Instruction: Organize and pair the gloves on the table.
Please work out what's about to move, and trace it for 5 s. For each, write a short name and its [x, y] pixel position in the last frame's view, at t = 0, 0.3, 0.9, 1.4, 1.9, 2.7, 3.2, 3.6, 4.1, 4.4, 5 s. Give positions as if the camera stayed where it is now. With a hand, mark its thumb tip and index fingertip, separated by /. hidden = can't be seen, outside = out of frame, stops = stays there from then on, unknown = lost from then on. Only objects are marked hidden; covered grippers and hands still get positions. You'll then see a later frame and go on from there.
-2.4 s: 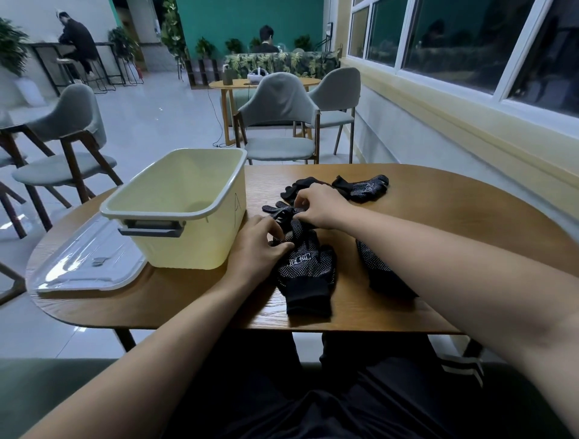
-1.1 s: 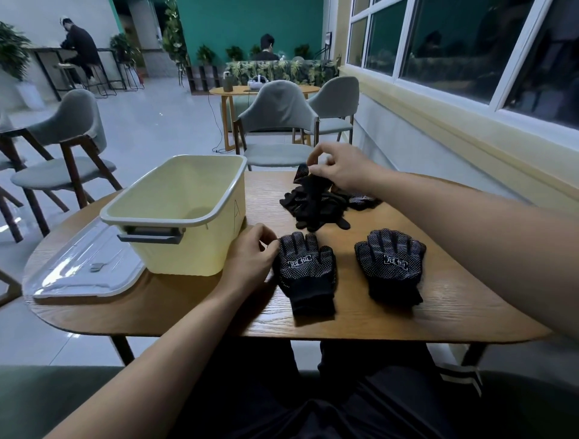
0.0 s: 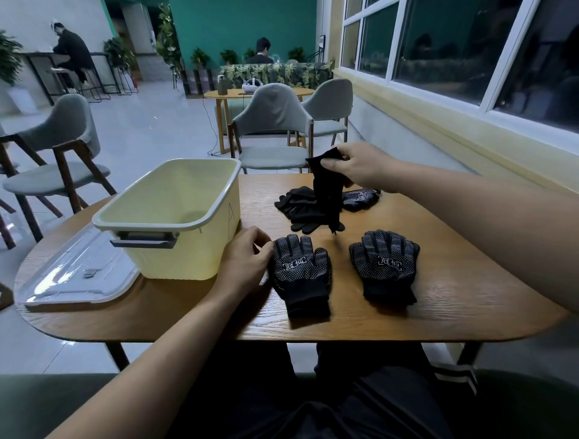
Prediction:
black dotted work glove: [328, 190] [334, 186] [334, 187] [395, 195] [395, 258] [388, 269] stops
black dotted work glove: [360, 199] [360, 199] [360, 199] [360, 199] [360, 199] [360, 199] [360, 199] [354, 207] [365, 209] [369, 184] [323, 190]
right hand: [322, 160]/[326, 168] [332, 156]/[327, 157] [339, 158]/[333, 159] [397, 171]/[392, 173] [400, 252]/[388, 250] [360, 227]/[348, 227] [361, 199]/[355, 190] [352, 212]/[357, 203] [363, 201]/[367, 200] [371, 162]/[373, 165] [326, 154]/[326, 157]

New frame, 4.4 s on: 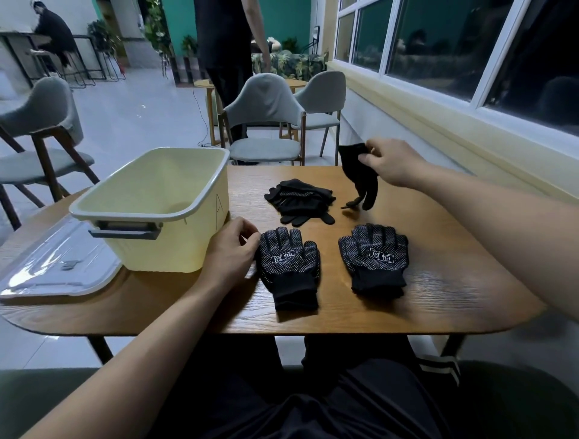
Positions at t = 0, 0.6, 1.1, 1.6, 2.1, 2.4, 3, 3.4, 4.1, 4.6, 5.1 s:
black dotted work glove: [359, 175] [311, 180] [277, 205] [281, 256] [283, 263] [289, 263] stops
black dotted work glove: hidden hidden hidden hidden hidden hidden [296, 194] [300, 195] [304, 183] [286, 199] [290, 197]
left hand: [257, 234]/[257, 238] [256, 233]/[256, 237] [248, 230]/[251, 234] [245, 226]/[247, 233] [249, 227]/[251, 232] [250, 230]/[251, 233] [249, 230]/[250, 234] [249, 230]/[250, 234] [256, 231]/[254, 233] [305, 219]/[282, 180] [285, 172]/[286, 166]
right hand: [362, 155]/[364, 158] [317, 145]/[317, 148] [288, 187]/[281, 186] [308, 253]/[298, 254] [336, 262]/[301, 276] [330, 215]/[310, 220] [309, 199]/[301, 193] [316, 185]/[312, 185] [311, 173]/[311, 165] [303, 166]/[298, 170] [336, 168]/[325, 179]

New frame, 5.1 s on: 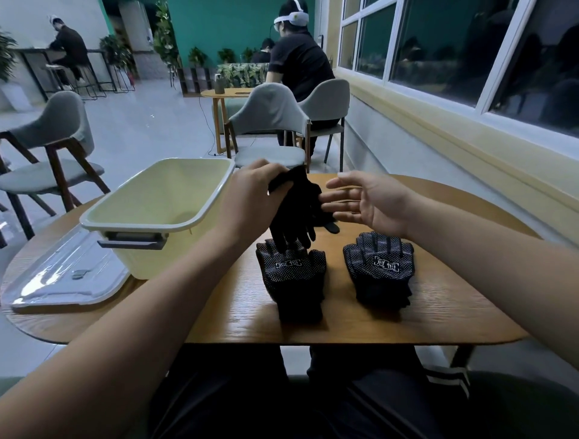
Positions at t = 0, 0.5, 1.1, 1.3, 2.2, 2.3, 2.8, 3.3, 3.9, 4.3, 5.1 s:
black dotted work glove: [293, 206] [290, 208] [305, 267] [318, 267] stops
black dotted work glove: hidden [320, 206] [320, 206] [320, 206] [320, 206] [323, 204] [330, 211] [322, 192] [359, 181] [378, 186] [390, 263]
left hand: [288, 182]/[289, 176] [283, 190]/[285, 183] [305, 283]/[308, 267] [319, 266]/[314, 264] [332, 209]/[338, 196] [333, 218]/[338, 199] [326, 222]/[328, 218] [322, 171]/[322, 173] [349, 135]/[351, 136] [371, 143]/[373, 144] [386, 272]/[390, 267]
right hand: [340, 177]/[329, 188] [411, 213]/[404, 215] [418, 220]/[411, 228] [417, 221]/[412, 229] stops

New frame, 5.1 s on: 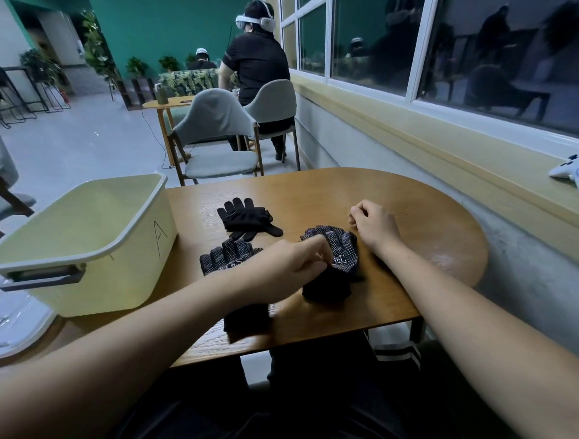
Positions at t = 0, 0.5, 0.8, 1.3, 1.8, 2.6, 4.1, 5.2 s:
black dotted work glove: [248, 219] [248, 219] [254, 219] [254, 220] [264, 201] [251, 213] [263, 218] [234, 209]
left hand: [322, 265]/[326, 260] [289, 238]/[291, 237] [252, 233]/[252, 219] [243, 221]/[240, 221] [249, 178]/[246, 184] [242, 207]/[236, 197] [268, 215]/[264, 192] [215, 196]/[223, 162]

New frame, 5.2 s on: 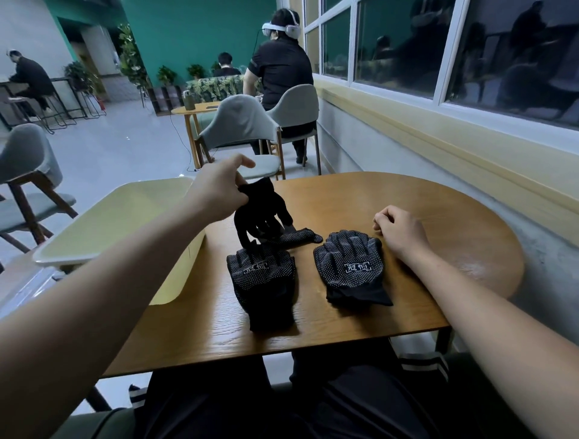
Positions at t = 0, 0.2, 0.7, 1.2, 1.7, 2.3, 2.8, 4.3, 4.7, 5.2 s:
black dotted work glove: [261, 212] [263, 231] [266, 274] stops
black dotted work glove: [291, 238] [291, 238] [291, 238] [291, 238] [274, 234] [278, 236] [286, 225] [342, 258] [345, 266] [347, 264]
left hand: [243, 199]/[252, 166] [242, 228]/[254, 194] [256, 299]/[267, 262] [234, 268]/[238, 260] [227, 270]/[228, 260] [221, 264]/[223, 259] [221, 266]/[223, 260] [225, 269]/[228, 265] [243, 279]/[246, 266] [269, 321]/[272, 287]
right hand: [380, 218]/[377, 227] [380, 218]/[377, 227] [379, 219]/[376, 228] [355, 209]/[352, 214] [291, 238]/[289, 231] [294, 240]/[292, 228] [294, 220]/[285, 204] [379, 255]/[371, 266] [367, 294]/[369, 286] [359, 313]/[341, 273]

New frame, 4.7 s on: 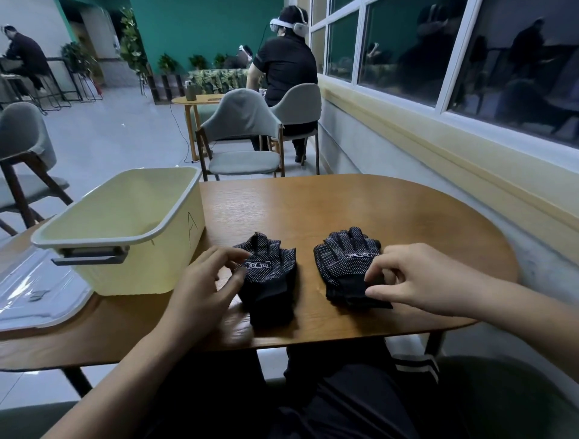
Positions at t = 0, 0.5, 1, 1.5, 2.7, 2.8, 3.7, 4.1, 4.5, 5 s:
black dotted work glove: [266, 270] [264, 267] [270, 228] [256, 206] [258, 207] [260, 213] [282, 269] [287, 280] stops
black dotted work glove: [349, 264] [349, 263] [322, 227] [305, 206] [304, 205] [304, 205] [304, 205] [303, 205] [304, 200] [286, 190]
stack of black gloves: [269, 284] [266, 278] [270, 236] [258, 212] [253, 208] stops
stack of black gloves: [350, 275] [349, 273] [322, 234] [305, 212] [301, 213] stops
left hand: [245, 272]/[249, 259] [270, 315]/[273, 282] [265, 257]/[272, 231] [260, 229]/[262, 212] [241, 211]/[244, 210] [247, 217]/[250, 215] [284, 269]/[283, 249] [287, 276]/[289, 260] [264, 253]/[268, 247] [274, 198]/[262, 177]
right hand: [368, 293]/[370, 285] [358, 312]/[342, 272] [331, 256]/[318, 237] [308, 228]/[300, 214] [307, 212]/[311, 221] [309, 212]/[313, 217] [299, 215]/[305, 221] [306, 215]/[307, 218] [325, 191]/[323, 198] [295, 163]/[287, 168]

